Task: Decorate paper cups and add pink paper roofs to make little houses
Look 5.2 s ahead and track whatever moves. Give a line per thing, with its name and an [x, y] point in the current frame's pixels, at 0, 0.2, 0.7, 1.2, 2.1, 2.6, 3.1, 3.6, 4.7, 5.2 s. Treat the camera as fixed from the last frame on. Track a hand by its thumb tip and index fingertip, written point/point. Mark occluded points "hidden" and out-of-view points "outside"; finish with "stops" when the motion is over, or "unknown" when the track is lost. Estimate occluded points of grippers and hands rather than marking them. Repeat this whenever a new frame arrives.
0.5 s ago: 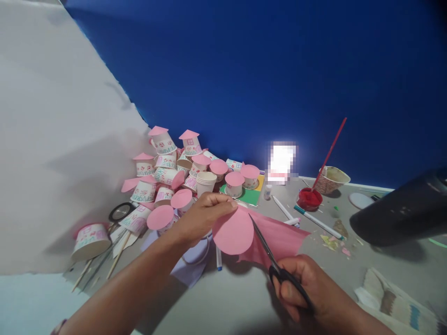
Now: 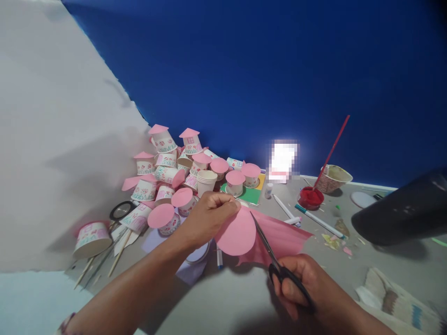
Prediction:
pink paper circle: [235, 231] [236, 231] [235, 233] [234, 235] [231, 242] [233, 235] [233, 237] [232, 238] [231, 244] [231, 247]
pink paper sheet with cutouts: [274, 240] [274, 241] [274, 245] [273, 249] [267, 255] [263, 253] [264, 257] [263, 260] [260, 262] [260, 262]
left hand: [238, 206]/[225, 219] [239, 206]/[226, 219] [238, 208]/[225, 220] [242, 209]/[226, 221] [245, 216]/[227, 227] [243, 218]/[229, 228] [242, 219]/[226, 227] [241, 220]/[226, 226] [243, 228]/[229, 235] [243, 232]/[228, 236]
right hand: [282, 285]/[282, 301] [279, 285]/[284, 303] [274, 287]/[283, 305] [270, 296]/[282, 307] [280, 299]/[291, 315] [282, 297]/[291, 317] [277, 296]/[288, 313] [282, 301]/[289, 315] [277, 303]/[290, 318] [275, 312]/[287, 318]

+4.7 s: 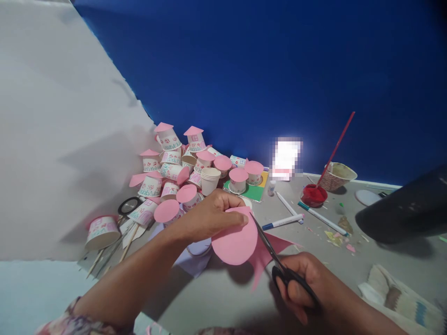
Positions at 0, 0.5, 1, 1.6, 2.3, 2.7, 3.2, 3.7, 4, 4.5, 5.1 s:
pink paper circle: [235, 236] [234, 239] [233, 242] [231, 244] [230, 244] [232, 245] [231, 242] [230, 244] [230, 245] [229, 244] [227, 242]
pink paper sheet with cutouts: [263, 253] [263, 254] [262, 255] [261, 256] [261, 255] [260, 257] [260, 255] [259, 257] [259, 256] [257, 257] [253, 259]
left hand: [246, 221]/[233, 228] [247, 225]/[232, 229] [247, 228]/[230, 230] [245, 231]/[227, 230] [246, 233]/[227, 233] [247, 236]/[231, 237] [246, 232]/[233, 238] [247, 237]/[232, 239] [246, 240]/[231, 238] [244, 241]/[229, 238] [241, 241]/[227, 236]
right hand: [279, 292]/[292, 308] [277, 300]/[289, 308] [276, 304]/[290, 308] [276, 303]/[289, 307] [283, 310]/[291, 307] [278, 307]/[290, 306] [277, 301]/[290, 306] [277, 306]/[292, 310] [278, 309]/[289, 310] [278, 305]/[292, 307] [277, 295]/[295, 307]

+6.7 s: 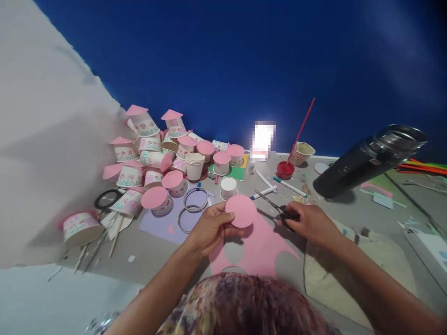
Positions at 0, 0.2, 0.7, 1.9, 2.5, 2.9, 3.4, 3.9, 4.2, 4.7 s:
pink paper circle: [240, 211] [249, 212] [255, 219] [260, 216] [260, 221] [261, 223] [261, 221] [262, 222] [263, 223] [265, 226]
left hand: [241, 216]/[243, 208] [250, 213]/[250, 209] [257, 217]/[252, 207] [262, 218]/[264, 216] [265, 218]/[261, 222] [265, 218]/[260, 224] [261, 216]/[256, 223] [260, 218]/[257, 227] stops
right hand: [283, 220]/[288, 219] [279, 219]/[284, 214] [283, 223]/[283, 218] [270, 218]/[271, 225] [267, 220]/[270, 225] [266, 220]/[271, 225] [266, 224]/[269, 225] [266, 225]/[270, 230] [264, 227]/[268, 233] [266, 234]/[274, 237]

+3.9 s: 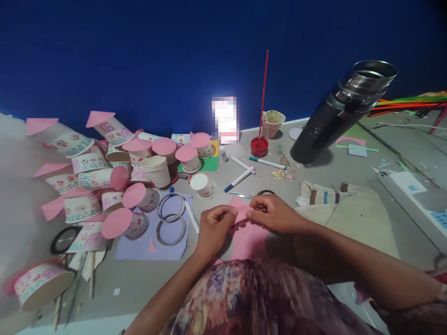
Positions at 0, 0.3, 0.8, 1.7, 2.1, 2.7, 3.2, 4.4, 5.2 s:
black-handled scissors: [252, 195] [252, 195] [252, 195] [252, 195] [252, 195] [252, 195] [252, 195] [259, 198] [264, 198]
pink paper circle: [242, 214] [244, 214] [245, 216] [243, 218] [244, 220] [245, 218] [240, 214] [215, 199] [207, 187]
left hand: [237, 211]/[238, 220] [239, 213]/[241, 220] [239, 213]/[240, 222] [243, 226]/[240, 218] [244, 226]/[241, 218] [243, 225]/[241, 218] [243, 221]/[238, 212] [214, 203]/[214, 208] [206, 189]/[207, 194]
right hand: [246, 215]/[252, 218] [245, 217]/[251, 221] [248, 224]/[257, 225] [250, 226]/[253, 229] [249, 228]/[254, 228] [252, 224]/[246, 217] [252, 214]/[248, 207] [269, 204]/[269, 199] [268, 211]/[264, 217]

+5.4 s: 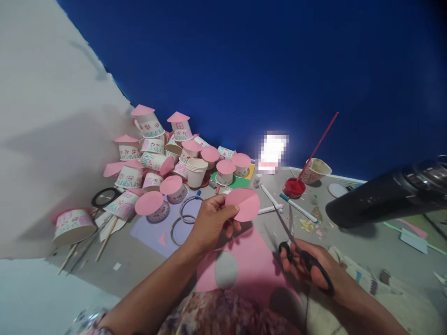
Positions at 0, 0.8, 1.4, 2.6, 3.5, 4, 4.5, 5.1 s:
black-handled scissors: [293, 244] [275, 250] [274, 251] [273, 254] [274, 255] [277, 258] [292, 239] [296, 242]
pink paper circle: [242, 205] [251, 210] [252, 212] [252, 214] [253, 217] [248, 216] [251, 217] [251, 219]
left hand: [242, 207]/[239, 210] [251, 212]/[243, 217] [252, 215]/[245, 218] [253, 213]/[253, 220] [253, 216]/[253, 227] [250, 219]/[249, 230] [253, 216]/[248, 224] [264, 230]/[251, 224]
right hand: [294, 273]/[282, 266] [268, 273]/[278, 270] [265, 271]/[279, 274] [264, 271]/[278, 278] [270, 274]/[278, 279] [274, 275]/[289, 280] [298, 253]/[303, 247] [314, 259]/[305, 246]

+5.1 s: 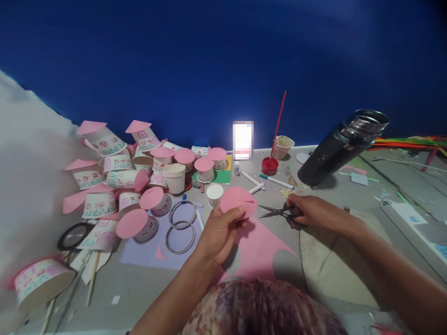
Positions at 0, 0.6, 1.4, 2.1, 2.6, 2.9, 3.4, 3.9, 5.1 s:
black-handled scissors: [282, 211] [297, 201] stops
pink paper circle: [237, 203] [250, 199] [259, 210] [260, 215] [259, 217] [259, 219] [260, 219] [262, 220] [259, 216]
left hand: [250, 208]/[239, 207] [267, 205]/[255, 200] [254, 201]/[251, 207] [257, 205]/[252, 210] [258, 208]/[254, 206] [257, 209]/[254, 215] [259, 211]/[253, 218] [261, 212]/[255, 218] [258, 211]/[251, 207]
right hand: [298, 220]/[290, 212] [272, 204]/[268, 205] [269, 204]/[266, 206] [265, 208]/[265, 212] [265, 212]/[264, 217] [262, 212]/[264, 216] [266, 204]/[266, 214] [263, 212]/[266, 219] [266, 208]/[262, 205]

